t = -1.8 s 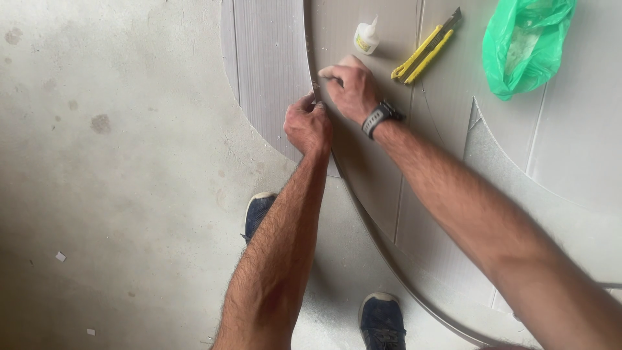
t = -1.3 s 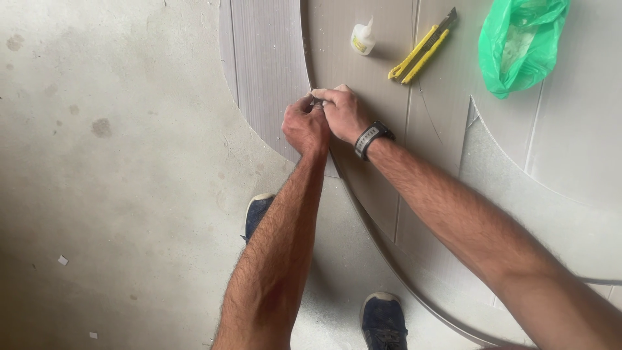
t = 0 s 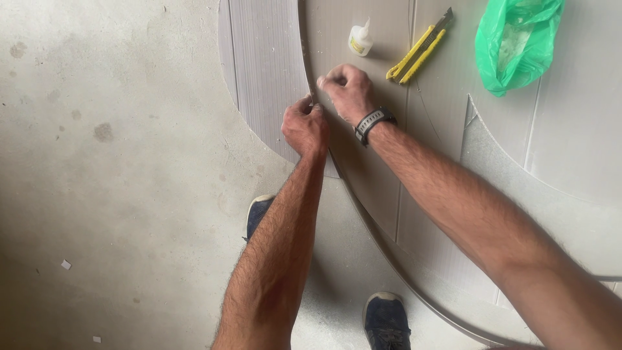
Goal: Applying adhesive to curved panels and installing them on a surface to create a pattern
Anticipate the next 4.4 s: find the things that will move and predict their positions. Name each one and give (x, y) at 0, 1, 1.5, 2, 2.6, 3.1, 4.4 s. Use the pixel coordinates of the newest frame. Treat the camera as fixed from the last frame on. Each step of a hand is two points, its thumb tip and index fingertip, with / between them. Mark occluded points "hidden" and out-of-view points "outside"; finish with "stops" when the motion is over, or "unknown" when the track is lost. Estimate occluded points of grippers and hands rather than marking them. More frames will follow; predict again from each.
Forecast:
small white glue bottle: (360, 40) (367, 93) (356, 99) (355, 96) (352, 98) (350, 97) (361, 94)
long thin grey edge strip: (362, 214) (368, 219) (370, 219) (370, 220) (371, 221) (371, 221) (376, 221)
right hand: (324, 79)/(327, 79) (363, 100)/(372, 86) (357, 106)/(363, 93) (355, 103)/(362, 91) (356, 105)/(360, 93) (356, 104)/(359, 93) (365, 97)/(371, 92)

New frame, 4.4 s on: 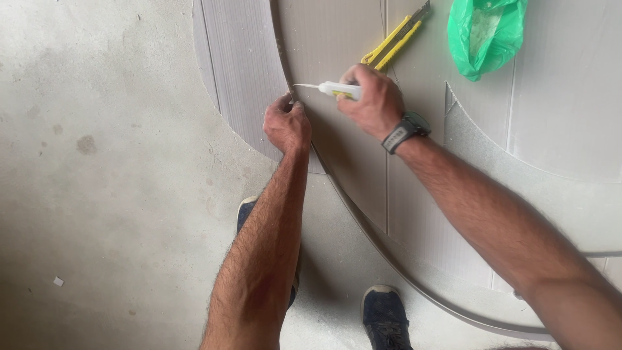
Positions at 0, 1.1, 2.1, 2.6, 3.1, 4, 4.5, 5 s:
small white glue bottle: (341, 90) (441, 150) (326, 145) (317, 156) (306, 176) (313, 207) (319, 191) (320, 177)
long thin grey edge strip: (351, 212) (293, 108) stops
left hand: (295, 103)/(291, 92) (283, 97)/(291, 103) (283, 102)/(292, 103) (297, 95)/(305, 98) (265, 110)/(280, 111) outside (150, 62)/(145, 71) (225, 137)/(217, 138)
right hand: (343, 93)/(349, 87) (443, 163)/(444, 140) (317, 153)/(326, 139) (305, 169)/(307, 143) (293, 163)/(284, 146) (299, 182)/(297, 182) (308, 176)/(302, 165) (304, 167)/(304, 153)

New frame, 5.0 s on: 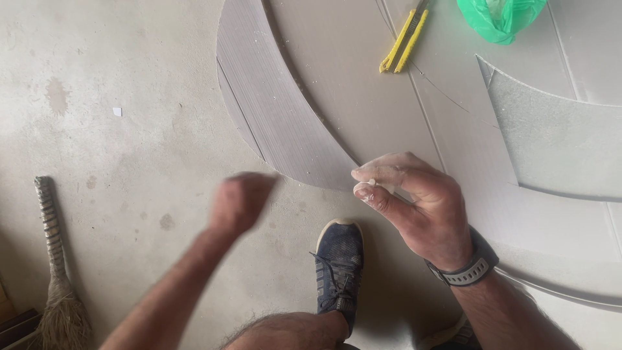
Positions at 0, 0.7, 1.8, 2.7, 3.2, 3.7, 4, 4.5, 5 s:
small white glue bottle: (381, 194) (355, 154) (367, 109) (365, 111) (360, 115) (361, 113) (364, 113) (361, 108) (376, 107)
long thin grey edge strip: (333, 136) (333, 136) (370, 157) (360, 162) (357, 167) (355, 173) (355, 170) (358, 169) (372, 164)
left hand: (278, 181)/(271, 184) (357, 166)/(373, 162) (318, 117)/(314, 115) (326, 116)/(320, 117) (323, 120)/(320, 121) (321, 122)/(317, 123) (321, 123)/(320, 123) (326, 124)/(324, 124) (330, 120)/(327, 121)
right hand: (362, 189)/(359, 176) (380, 184)/(376, 141) (350, 114)/(361, 101) (352, 121)/(362, 110) (348, 122)/(355, 111) (348, 121)/(358, 109) (349, 124)/(358, 112) (346, 120)/(357, 108) (375, 116)/(382, 99)

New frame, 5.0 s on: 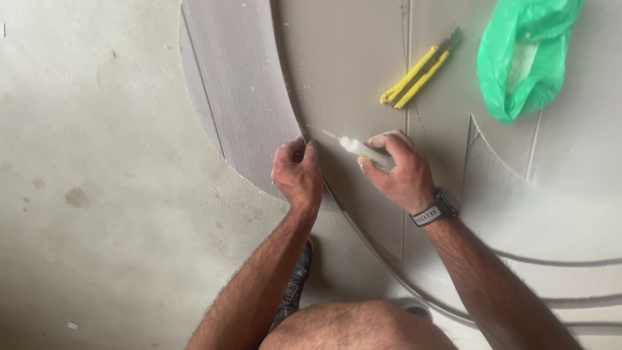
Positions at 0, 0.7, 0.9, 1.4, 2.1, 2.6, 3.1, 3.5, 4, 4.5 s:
small white glue bottle: (364, 152) (371, 147) (369, 147) (369, 144) (371, 145) (388, 141) (464, 135) (484, 151) (365, 44) (365, 44)
right hand: (361, 160)/(373, 146) (361, 155)/(365, 147) (361, 154)/(364, 147) (359, 153)/(363, 147) (363, 155)/(365, 148) (370, 156)/(379, 145) (423, 141)/(448, 136) (439, 135)/(466, 132) (448, 154)/(477, 147) (442, 213)/(464, 206)

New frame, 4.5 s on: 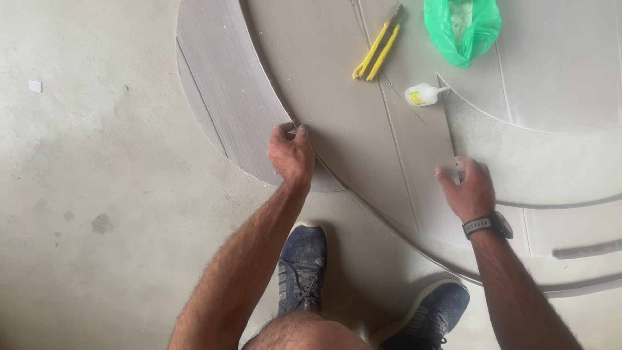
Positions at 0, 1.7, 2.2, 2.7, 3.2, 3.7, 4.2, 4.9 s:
large round grey panel with curved cutout: (437, 76) (423, 18) (413, 13) (428, 21) (406, 23) (386, 35) (429, 65) (408, 39)
long thin grey edge strip: (348, 190) hidden (325, 139) (331, 149) (291, 152) (293, 163) (296, 161) (279, 133)
right hand: (440, 170)/(459, 160) (371, 64)/(384, 69) (366, 72)/(383, 65) (502, 173)/(509, 149) (450, 171)/(474, 157) (433, 177)/(455, 163) (427, 208)/(456, 203) (323, 108)/(313, 78)

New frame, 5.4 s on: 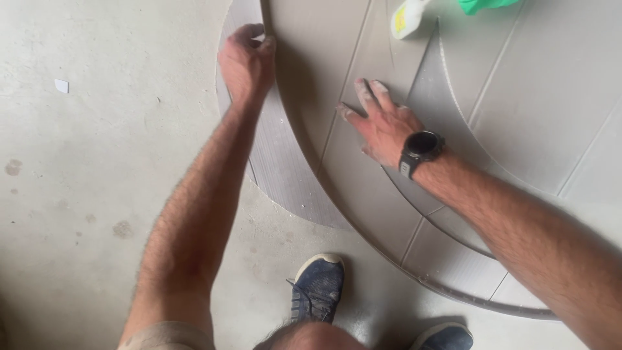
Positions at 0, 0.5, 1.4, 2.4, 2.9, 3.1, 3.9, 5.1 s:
long thin grey edge strip: (319, 180) (321, 174) (319, 166) stops
left hand: (268, 38)/(262, 27) (268, 36)/(273, 42) (269, 36)/(260, 19) (267, 27)/(271, 23) (269, 24)/(268, 20) (263, 28)/(268, 23) (263, 28)/(273, 22) (269, 22)/(270, 18)
right hand: (367, 147)/(343, 105) (383, 123)/(343, 104) (370, 132)/(351, 110) (491, 34)/(487, 34) outside outside outside/(276, 3) (277, 18)/outside

